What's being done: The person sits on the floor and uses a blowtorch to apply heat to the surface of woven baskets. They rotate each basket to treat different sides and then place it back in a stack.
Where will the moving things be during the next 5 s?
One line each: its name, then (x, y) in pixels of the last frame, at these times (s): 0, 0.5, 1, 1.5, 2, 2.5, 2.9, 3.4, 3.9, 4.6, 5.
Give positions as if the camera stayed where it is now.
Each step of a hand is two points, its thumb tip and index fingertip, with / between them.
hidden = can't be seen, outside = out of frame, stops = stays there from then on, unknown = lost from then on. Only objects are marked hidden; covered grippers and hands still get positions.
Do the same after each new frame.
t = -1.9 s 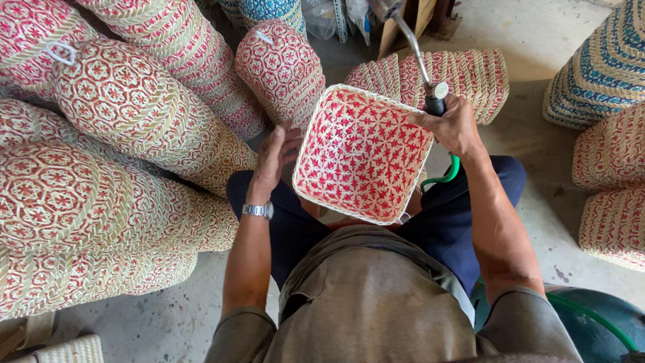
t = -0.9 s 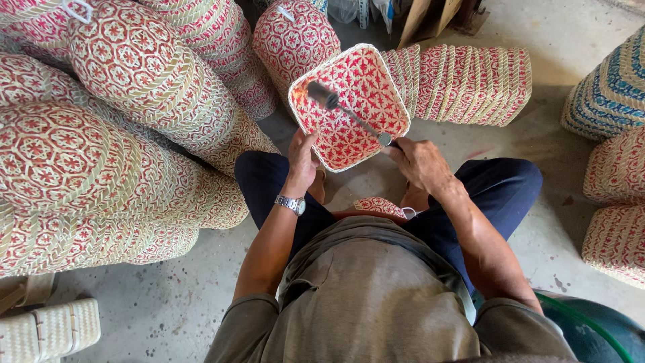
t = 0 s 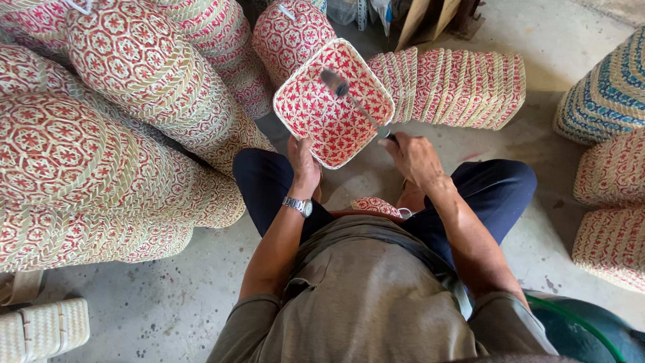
gas blowtorch: (365, 113) (360, 128) (354, 133) (362, 118) (374, 116) (394, 118) (397, 127) (410, 112) (409, 104) (375, 117) (358, 131)
red patterned woven basket: (334, 104) (316, 85) (283, 76) (281, 79) (295, 84) (308, 84) (303, 70) (311, 79) (324, 95) (354, 115) (345, 100)
left hand: (309, 137)/(305, 124) (299, 131)/(293, 117) (270, 120)/(253, 103) (268, 126)/(254, 114) (291, 136)/(277, 127) (292, 131)/(283, 122) (283, 112)/(282, 103) (274, 99)/(281, 99) (286, 101)/(292, 101) (313, 117)/(318, 115) (306, 119)/(310, 112)
right hand: (381, 144)/(396, 148) (379, 151)/(394, 153) (387, 154)/(401, 156) (386, 149)/(403, 148) (395, 145)/(413, 149) (413, 150)/(429, 156) (424, 156)/(436, 161) (431, 145)/(436, 142) (425, 137)/(436, 139) (398, 147)/(409, 149) (383, 157)/(393, 160)

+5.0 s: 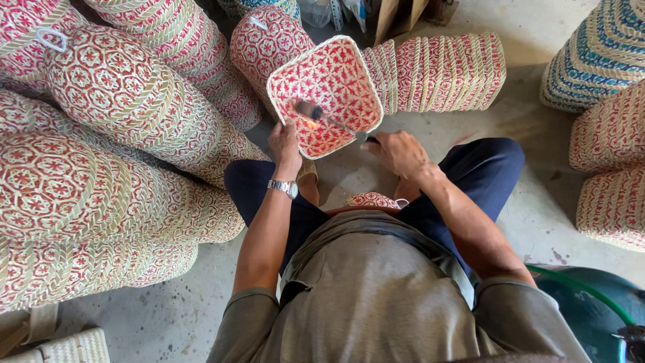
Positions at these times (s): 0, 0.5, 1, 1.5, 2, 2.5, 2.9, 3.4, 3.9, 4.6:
gas blowtorch: (341, 126) (410, 65) (399, 66) (402, 100) (395, 100) (377, 107) (382, 92) (386, 99) (369, 122) (388, 95)
red patterned woven basket: (326, 97) (336, 114) (350, 123) (297, 111) (273, 107) (254, 87) (273, 97) (249, 87) (235, 83) (258, 89)
left hand: (290, 120)/(293, 113) (293, 132)/(301, 130) (354, 177)/(342, 139) (277, 124)/(277, 128) (219, 120)/(231, 129) (224, 115)/(229, 101) (225, 109)/(234, 124) (197, 118)/(205, 100) (194, 118)/(211, 97) (205, 103)/(218, 107)
right hand: (368, 149)/(380, 150) (402, 117)/(424, 121) (398, 116)/(411, 123) (421, 139)/(436, 147) (421, 137)/(439, 144) (406, 145)/(422, 147) (413, 129)/(427, 128) (415, 133)/(431, 134) (407, 155)/(421, 150) (425, 134)/(434, 134)

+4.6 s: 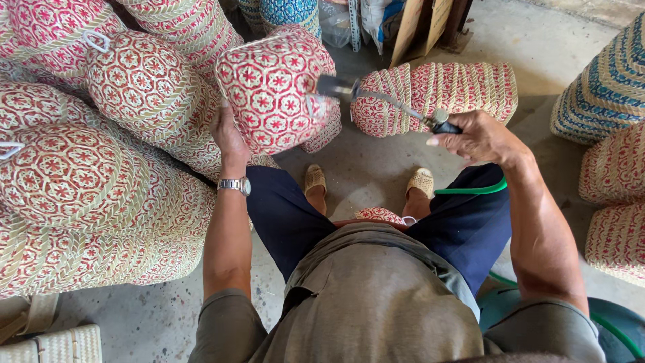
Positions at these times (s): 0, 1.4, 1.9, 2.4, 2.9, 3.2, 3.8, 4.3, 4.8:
gas blowtorch: (399, 105) (372, 137) (412, 84) (420, 34) (403, 34) (398, 39) stops
red patterned woven basket: (274, 93) (270, 87) (259, 84) (275, 41) (281, 47) (281, 52) (288, 39) (289, 41) (292, 46)
left hand: (223, 102)/(235, 107) (238, 104)/(252, 93) (222, 114)/(235, 98) (243, 59)/(256, 45) (250, 55)/(258, 53) (250, 59)/(254, 68) (295, 7)/outside (292, 19)/(266, 7) (299, 31)/(267, 8)
right hand: (433, 143)/(441, 144) (406, 164)/(418, 153) (431, 124)/(445, 128) (424, 78)/(431, 86) (409, 70)/(417, 78) (403, 72)/(414, 80) (402, 68)/(411, 73) stops

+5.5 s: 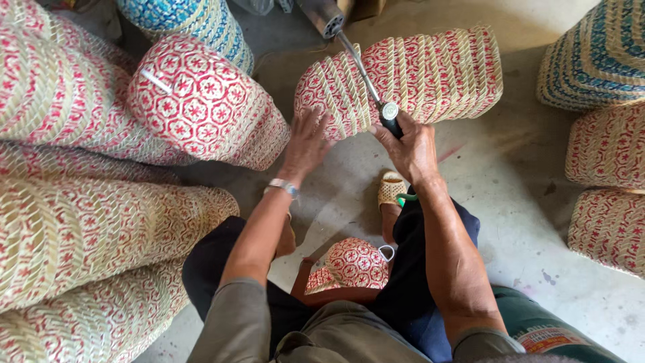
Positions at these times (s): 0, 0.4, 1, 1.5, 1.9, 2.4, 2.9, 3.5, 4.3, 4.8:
gas blowtorch: (363, 73) (361, 77) (387, 66) (394, 67) (397, 63) (376, 115) (347, 170) (353, 187) (339, 182) (398, 169)
stack of red woven baskets: (429, 79) (429, 79) (440, 99) (469, 129) stops
red patterned woven basket: (341, 93) (341, 93) (363, 120) (355, 155) (328, 197) (301, 221) (297, 253) (298, 282) (293, 277) (284, 298)
red patterned woven basket: (326, 97) (326, 97) (345, 128) (337, 157) (338, 229) (329, 220) (322, 240) (326, 266) (325, 258) (325, 279)
red patterned woven basket: (310, 99) (310, 99) (322, 138) (317, 160) (340, 241) (347, 208) (341, 222) (347, 257) (345, 268) (363, 346)
left hand: (335, 140)/(328, 111) (357, 141)/(349, 108) (381, 173)/(388, 158) (372, 183)/(371, 186) (348, 210)/(329, 214) (303, 206)/(303, 202) (308, 246)/(307, 235) (329, 278)/(328, 265) (327, 280)/(329, 272) (311, 293)/(311, 274)
right hand: (371, 129)/(387, 125) (374, 134)/(392, 130) (391, 124)/(406, 121) (398, 124)/(411, 119) (396, 123)/(415, 127) (378, 170)/(387, 178) (337, 219)/(367, 211) (341, 244)/(374, 224) (339, 232)/(372, 223) (381, 213)/(401, 215)

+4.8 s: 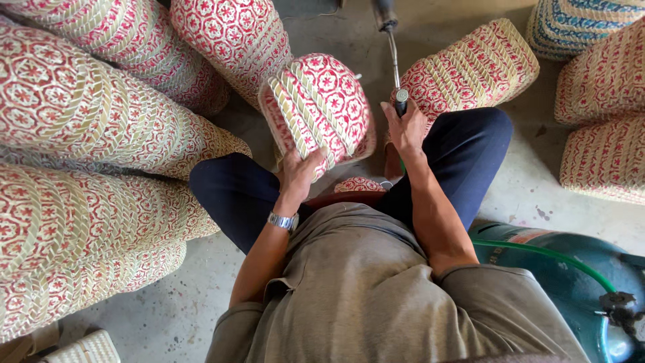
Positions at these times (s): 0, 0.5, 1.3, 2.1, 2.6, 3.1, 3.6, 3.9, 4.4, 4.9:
gas blowtorch: (394, 61) (338, 79) (345, 61) (337, 73) (335, 67) (398, 54) (315, 82) (308, 92) (394, 57) (369, 83)
red patterned woven basket: (302, 116) (309, 131) (316, 141) (317, 150) (314, 150) (298, 128) (304, 139) (301, 144) (299, 132) (238, 112)
red patterned woven basket: (335, 103) (343, 111) (352, 138) (360, 160) (359, 165) (329, 120) (328, 115) (327, 119) (286, 164) (237, 220)
left hand: (324, 150)/(323, 139) (340, 152)/(339, 148) (346, 169)/(340, 181) (351, 157)/(341, 167) (351, 160)/(340, 170) (324, 132)/(324, 131) (314, 120)/(336, 131) (321, 125)/(331, 150) (300, 135)/(303, 140) (184, 119)/(207, 131)
right hand: (382, 104)/(399, 110) (339, 125)/(370, 116) (342, 109)/(374, 108) (343, 114)/(367, 113) (339, 111)/(368, 111) (388, 102)/(401, 109) (331, 132)/(352, 113) (335, 134)/(352, 116) (390, 109)/(399, 112) (391, 131)/(397, 139)

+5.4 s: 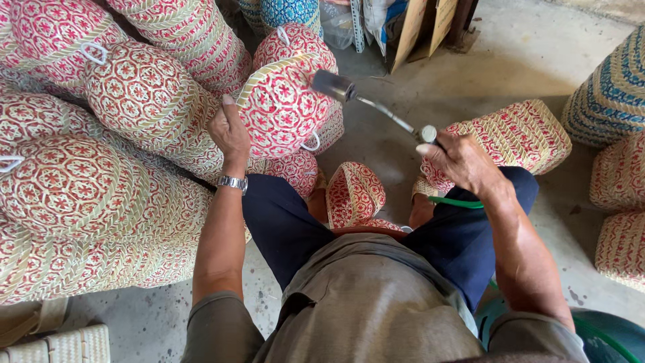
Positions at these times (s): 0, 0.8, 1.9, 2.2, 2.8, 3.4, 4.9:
gas blowtorch: (389, 114) (398, 111) (397, 113) (393, 114) (396, 120) (373, 135) (371, 112)
red patterned woven basket: (283, 107) (265, 100) (264, 105) (264, 100) (252, 89) (246, 74) (282, 88)
left hand: (226, 100)/(237, 126) (199, 110)/(216, 113) (211, 123)/(228, 108) (215, 123)/(230, 109) (210, 124)/(233, 103) (224, 113)/(240, 91) (273, 121)/(282, 115)
right hand: (420, 151)/(434, 149) (429, 147)/(441, 142) (430, 150)/(444, 147) (429, 154)/(441, 148) (427, 160)/(443, 159) (403, 169)/(418, 165) (405, 142)/(421, 136)

